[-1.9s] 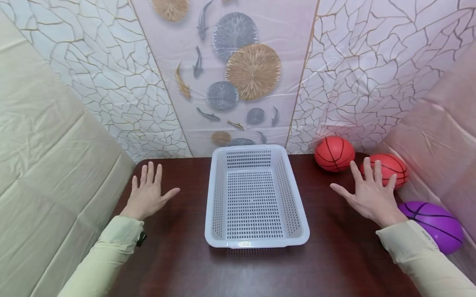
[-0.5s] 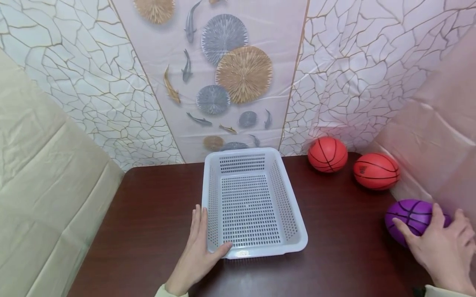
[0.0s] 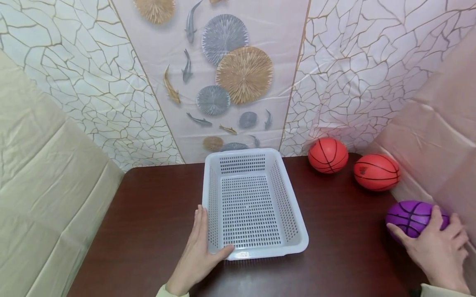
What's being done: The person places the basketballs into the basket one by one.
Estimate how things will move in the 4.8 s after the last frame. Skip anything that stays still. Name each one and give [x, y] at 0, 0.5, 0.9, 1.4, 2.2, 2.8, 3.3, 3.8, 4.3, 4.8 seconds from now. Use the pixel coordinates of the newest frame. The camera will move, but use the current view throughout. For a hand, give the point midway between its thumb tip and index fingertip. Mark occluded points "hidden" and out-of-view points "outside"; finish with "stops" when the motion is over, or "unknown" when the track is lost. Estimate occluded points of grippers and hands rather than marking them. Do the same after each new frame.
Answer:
purple basketball: [416, 223] [416, 222] [415, 222] [412, 221] [406, 215] [382, 207] [357, 192] [327, 176] [312, 167] [296, 161]
right hand: [415, 215] [413, 216] [413, 216] [414, 216] [414, 211] [390, 202] [365, 189] [336, 175] [321, 166] [304, 159]

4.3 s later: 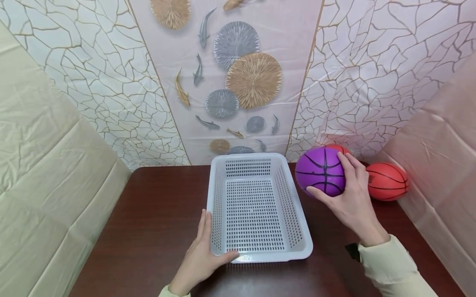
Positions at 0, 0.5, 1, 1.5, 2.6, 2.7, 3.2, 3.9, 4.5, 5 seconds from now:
purple basketball: [321, 172] [305, 165] [288, 164] [278, 164] [263, 166] [262, 166] [262, 166] [261, 167] [260, 174] [260, 180]
right hand: [328, 172] [311, 165] [294, 162] [283, 162] [266, 164] [265, 164] [264, 162] [261, 165] [258, 176] [261, 179]

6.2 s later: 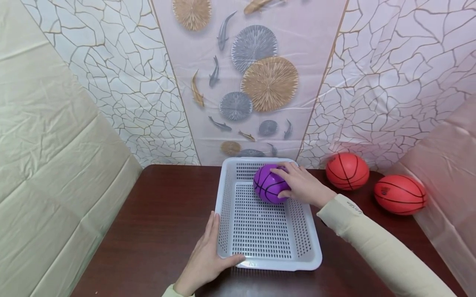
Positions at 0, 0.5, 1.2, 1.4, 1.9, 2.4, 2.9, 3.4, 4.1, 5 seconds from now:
right hand: [278, 183] [309, 167] [389, 166] [395, 176] [401, 183] [401, 189] [400, 188] [396, 187] [397, 189] [404, 190]

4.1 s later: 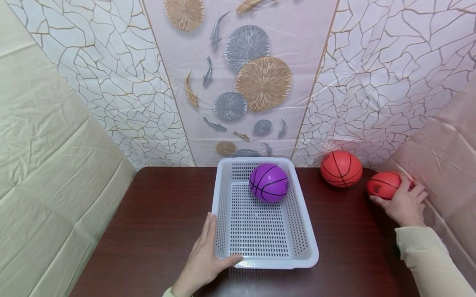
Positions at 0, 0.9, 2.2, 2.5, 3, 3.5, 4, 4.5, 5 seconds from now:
red basketball: [390, 190] [393, 191] [354, 175] [338, 178] [306, 191] [291, 203] [285, 211] [281, 217] [274, 224]
right hand: [389, 185] [396, 186] [364, 173] [347, 179] [315, 194] [300, 204] [291, 211] [285, 215] [276, 219]

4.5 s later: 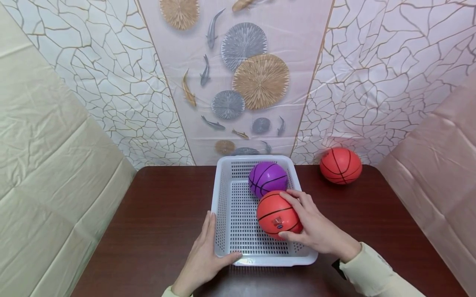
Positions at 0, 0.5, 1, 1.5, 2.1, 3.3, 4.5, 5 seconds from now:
red basketball: [280, 215] [273, 222] [274, 219] [275, 219] [277, 232] stops
right hand: [284, 213] [275, 217] [280, 213] [280, 216] [282, 215] [365, 156] [356, 157] [353, 157]

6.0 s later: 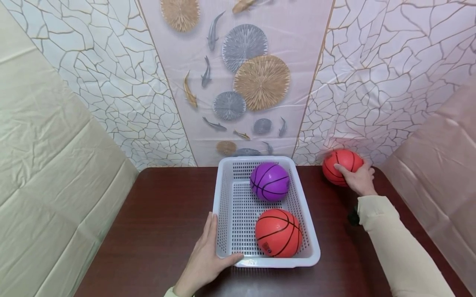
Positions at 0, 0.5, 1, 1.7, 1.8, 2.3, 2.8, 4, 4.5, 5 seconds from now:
red basketball: [344, 167] [347, 168] [349, 165] [332, 151] [328, 149] [305, 152] [279, 159] [250, 193] [242, 203] [242, 203]
right hand: [354, 161] [360, 162] [364, 160] [348, 147] [343, 146] [320, 148] [292, 155] [257, 188] [254, 196] [259, 191]

